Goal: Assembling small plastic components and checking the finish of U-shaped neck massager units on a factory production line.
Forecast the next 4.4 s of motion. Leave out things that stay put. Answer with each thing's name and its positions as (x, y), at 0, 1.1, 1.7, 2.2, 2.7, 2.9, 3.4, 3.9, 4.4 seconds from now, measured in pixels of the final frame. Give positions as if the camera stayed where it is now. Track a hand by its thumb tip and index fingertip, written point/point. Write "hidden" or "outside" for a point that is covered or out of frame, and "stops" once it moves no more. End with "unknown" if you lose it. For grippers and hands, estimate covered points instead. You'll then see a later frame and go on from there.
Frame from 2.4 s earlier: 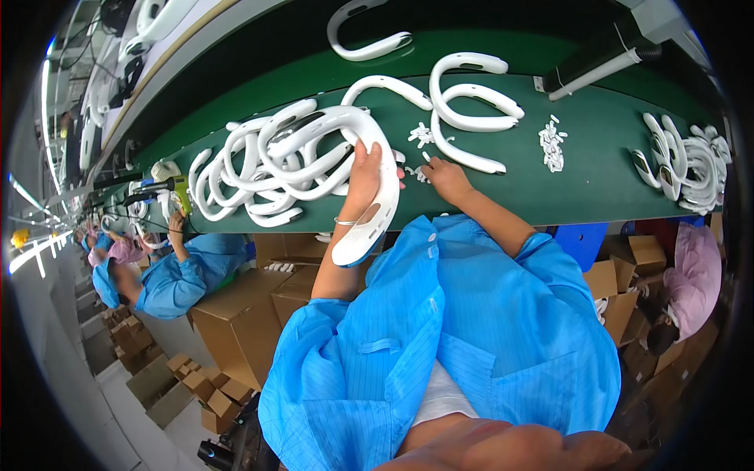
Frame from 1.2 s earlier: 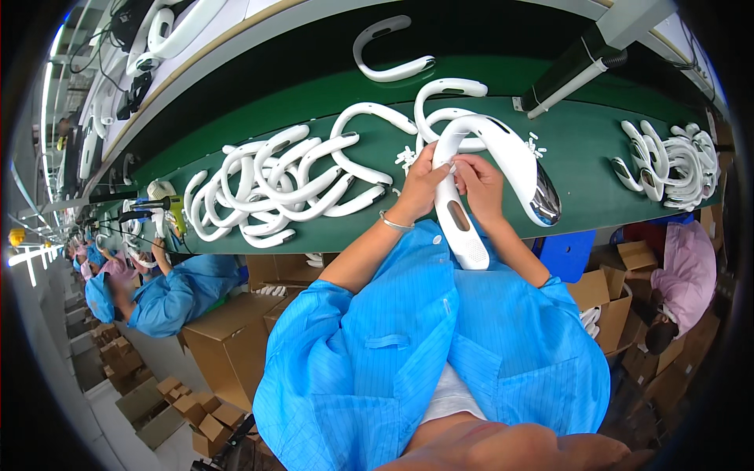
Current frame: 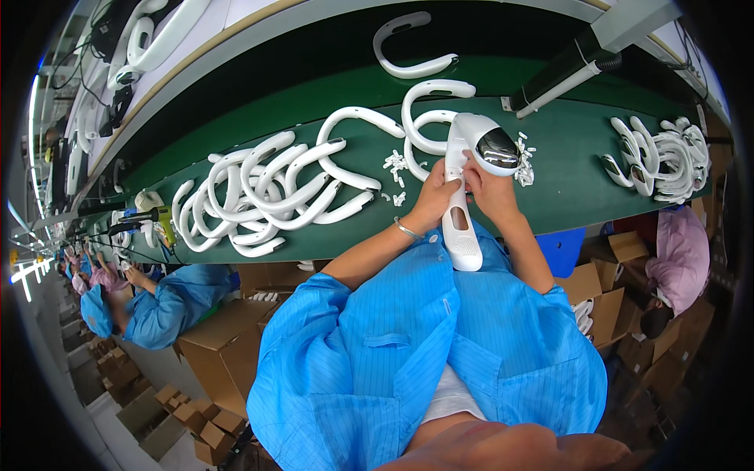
white U-shaped neck massager: (462, 132) (517, 138) (548, 142) (563, 156) (576, 168) (580, 172) (591, 172) (599, 163) (600, 153)
left hand: (460, 183)/(461, 159) (510, 174)/(515, 158) (540, 169)/(541, 161) (564, 173)/(566, 162) (572, 174)/(571, 165) (576, 182)/(575, 162) (603, 190)/(606, 149) (588, 170)/(592, 141) (574, 173)/(579, 147)
right hand: (469, 174)/(466, 161) (501, 185)/(506, 167) (537, 173)/(536, 163) (567, 175)/(563, 156) (576, 173)/(571, 160) (570, 178)/(568, 168) (603, 174)/(604, 157) (584, 163)/(587, 153) (584, 162)/(590, 163)

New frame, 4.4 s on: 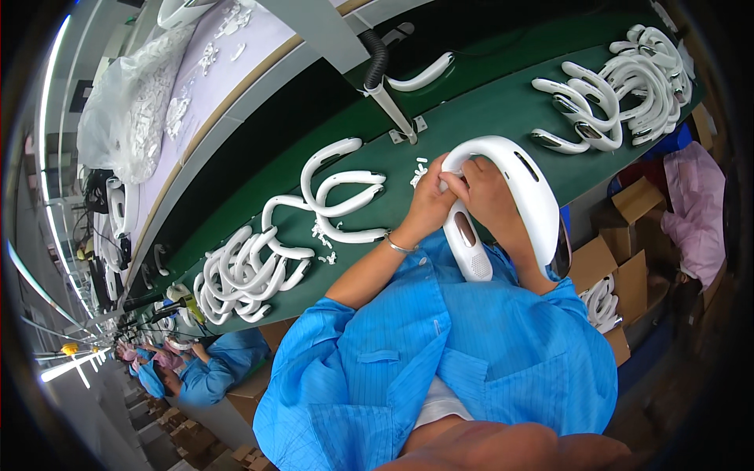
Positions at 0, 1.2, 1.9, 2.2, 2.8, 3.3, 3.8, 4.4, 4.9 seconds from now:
white U-shaped neck massager: (483, 150) (439, 166) (311, 232) (293, 258) (291, 272) (296, 229) (283, 259) (312, 273) (331, 269)
white U-shaped neck massager: (412, 82) (412, 82) (412, 82) (412, 82) (497, 41) (484, 174) (433, 211) (442, 233) (442, 233)
white U-shaped neck massager: (307, 183) (307, 183) (307, 183) (307, 183) (307, 183) (307, 183) (307, 183) (316, 186) (308, 203)
left hand: (459, 187)/(456, 156) (414, 202)/(408, 174) (323, 246)/(324, 235) (315, 266)/(317, 258) (315, 281)/(313, 274) (312, 245)/(314, 235) (300, 270)/(301, 261) (325, 286)/(326, 274) (341, 275)/(335, 262)
right hand: (451, 177)/(468, 171) (403, 202)/(421, 207) (394, 195)/(401, 190) (451, 137)/(450, 132) (477, 53)/(483, 49) (516, 170)/(512, 159) (453, 201)/(453, 191) (347, 210)/(346, 209) (344, 270)/(336, 264)

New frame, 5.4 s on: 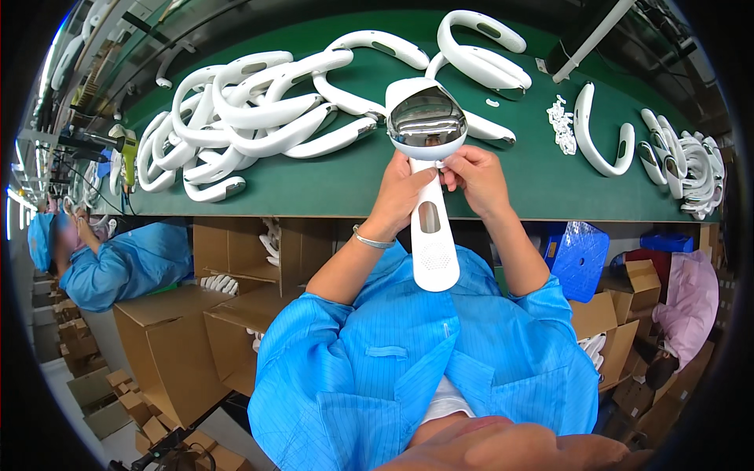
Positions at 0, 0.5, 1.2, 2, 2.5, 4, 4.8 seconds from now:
white U-shaped neck massager: (424, 159) (420, 126) (434, 127) (481, 162) (645, 157) (679, 166) (679, 166)
white U-shaped neck massager: (598, 165) (598, 165) (598, 165) (598, 165) (598, 165) (559, 157) (437, 120)
white U-shaped neck massager: (447, 41) (447, 41) (447, 41) (447, 41) (461, 28) (444, 69) (444, 69)
left hand: (437, 168)/(441, 152) (435, 169)/(427, 136) (429, 170)/(428, 140) (453, 175)/(453, 151) (540, 115)/(547, 86) (439, 76)/(417, 47) (417, 110)/(405, 83)
right hand: (449, 157)/(440, 158) (449, 180)/(449, 166) (448, 173)/(446, 165) (457, 175)/(454, 161) (628, 172)/(632, 164) (570, 176)/(579, 165) (491, 106)/(490, 90)

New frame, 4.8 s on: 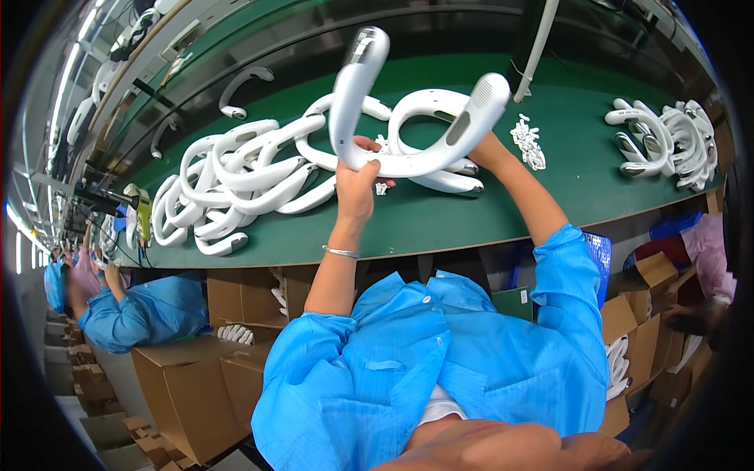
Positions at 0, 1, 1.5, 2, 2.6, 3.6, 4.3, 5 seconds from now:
white U-shaped neck massager: (395, 165) (436, 165) (417, 150) (434, 151) (433, 185) (430, 183) (444, 179) (458, 192)
small white plastic insert: hidden (448, 177) (459, 168) (462, 170) (450, 190) (437, 210) (444, 227) hidden
left hand: (374, 160)/(363, 137) (420, 141)/(436, 148) (448, 167)/(453, 161) (449, 170)/(452, 163) (439, 179)/(436, 153) (437, 190)/(440, 176) (444, 210)/(446, 200) (447, 245)/(438, 196)
right hand: (453, 140)/(450, 125) (458, 177)/(452, 176) (468, 167)/(459, 167) (472, 166)/(464, 170) (461, 192)/(457, 174) (450, 212)/(446, 204) (449, 229)/(453, 215) (456, 242)/(457, 219)

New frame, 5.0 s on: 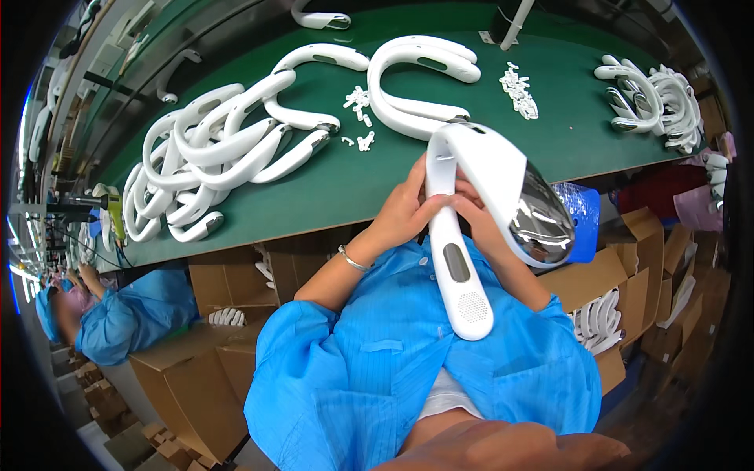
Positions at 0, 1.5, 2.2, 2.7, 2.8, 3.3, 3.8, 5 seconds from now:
white U-shaped neck massager: (454, 144) (443, 158) (458, 133) (479, 136) (480, 135) (480, 133) (465, 137) (447, 126)
left hand: (446, 201)/(431, 149) (433, 207)/(437, 179) (443, 211)/(440, 168) (445, 199)/(446, 156) (446, 199)/(446, 157) (445, 198)/(438, 155) (444, 198)/(438, 160) (392, 176)/(420, 153)
right hand: (452, 198)/(451, 172) (450, 206)/(448, 172) (447, 203)/(450, 188) (456, 191)/(443, 169) (456, 194)/(440, 172) (450, 191)/(438, 171) (453, 191)/(436, 176) (423, 201)/(442, 198)

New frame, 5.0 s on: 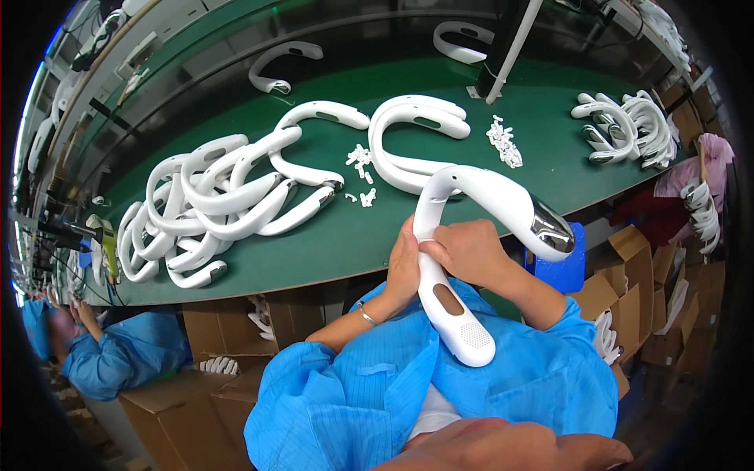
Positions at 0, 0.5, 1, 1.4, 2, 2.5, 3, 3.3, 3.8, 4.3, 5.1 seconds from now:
white U-shaped neck massager: (445, 183) (438, 174) (423, 162) (414, 148) (419, 82) (384, 26) (266, 125) (231, 174) (217, 168) (231, 131) (219, 144)
white U-shaped neck massager: (257, 68) (257, 68) (257, 68) (257, 68) (257, 68) (257, 68) (257, 68) (257, 68) (326, 48) (323, 131) (295, 176)
white U-shaped neck massager: (442, 40) (442, 40) (442, 40) (442, 40) (442, 40) (442, 40) (442, 40) (442, 40) (442, 40) (517, 50) (555, 61)
left hand: (399, 230)/(421, 208) (404, 231)/(433, 223) (400, 217)/(414, 204) (394, 199)/(396, 182) (398, 128)/(388, 108) (348, 58)/(379, 61) (259, 152)/(260, 153) (219, 185)/(217, 184) (219, 183)/(197, 169) (304, 125)/(293, 105) (329, 246)/(320, 247)
right hand: (426, 251)/(442, 247) (422, 245)/(439, 247) (414, 230)/(429, 235) (402, 205)/(413, 206) (408, 131)/(428, 140) (396, 30)/(408, 47) outside (396, 40)/(398, 26) (385, 93)/(374, 71) (380, 187)/(369, 170) (552, 72)/(560, 65)

